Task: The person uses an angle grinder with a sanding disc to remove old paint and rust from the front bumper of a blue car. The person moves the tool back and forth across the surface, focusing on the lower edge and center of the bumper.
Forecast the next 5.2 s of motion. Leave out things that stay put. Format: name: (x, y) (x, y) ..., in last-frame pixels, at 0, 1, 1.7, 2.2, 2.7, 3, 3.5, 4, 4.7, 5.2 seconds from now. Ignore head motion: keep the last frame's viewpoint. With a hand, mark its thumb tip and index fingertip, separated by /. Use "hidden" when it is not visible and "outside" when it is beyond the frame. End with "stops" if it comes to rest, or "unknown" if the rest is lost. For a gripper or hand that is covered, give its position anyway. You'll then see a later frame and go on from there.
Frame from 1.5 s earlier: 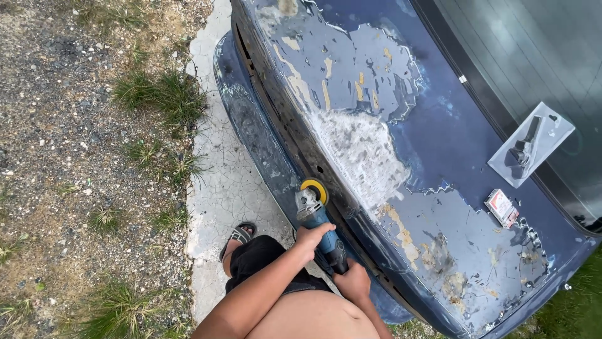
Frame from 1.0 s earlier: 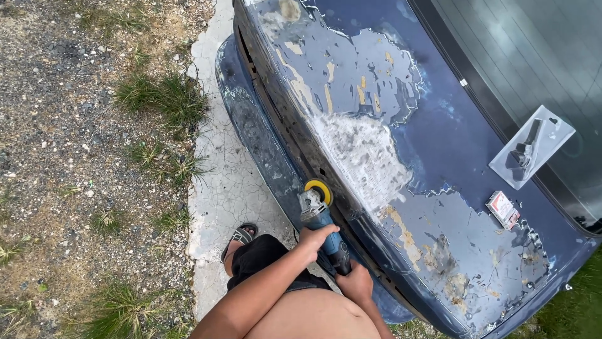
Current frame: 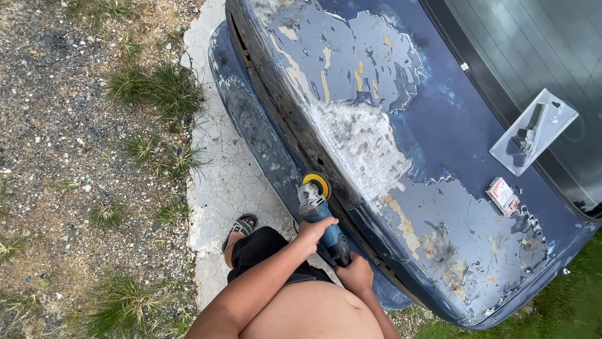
blue angle grinder with yellow disc: (322, 218) (334, 232) (329, 225) (324, 215) (321, 213) (321, 214) (319, 213) (326, 226) (305, 255) (308, 259)
left hand: (337, 220)/(322, 222) (349, 236)/(335, 234) (344, 228)/(326, 228) (345, 220)/(319, 219) (340, 215)/(314, 216) (341, 216)/(314, 217) (340, 214)/(313, 216) (347, 229)/(322, 231) (318, 261)/(305, 255) (322, 268)/(312, 260)
right hand: (340, 269)/(344, 267) (351, 282)/(356, 280) (344, 277)/(348, 275) (337, 270)/(340, 267) (334, 267)/(338, 264) (334, 267)/(340, 264) (333, 265)/(339, 264) (340, 278)/(348, 277) (320, 305)/(332, 297) (311, 310)/(320, 312)

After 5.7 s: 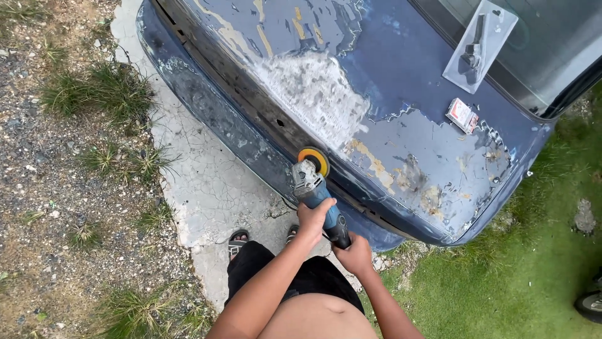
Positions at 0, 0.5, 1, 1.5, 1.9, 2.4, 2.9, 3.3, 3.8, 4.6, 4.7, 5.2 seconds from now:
left hand: (340, 199)/(320, 197) (343, 192)/(321, 195) (344, 188)/(332, 188) (341, 193)/(331, 193) (342, 195)/(331, 195) (342, 196)/(328, 196) (342, 196)/(327, 197) (350, 192)/(333, 190) (337, 194)/(323, 195) stops
right hand: (335, 246)/(340, 247) (349, 239)/(354, 237) (352, 232)/(354, 232) (352, 234)/(355, 235) (352, 238)/(355, 237) (352, 238)/(354, 238) (354, 237)/(356, 237) (355, 236)/(358, 236) (351, 236)/(354, 236) (355, 240)/(357, 240) stops

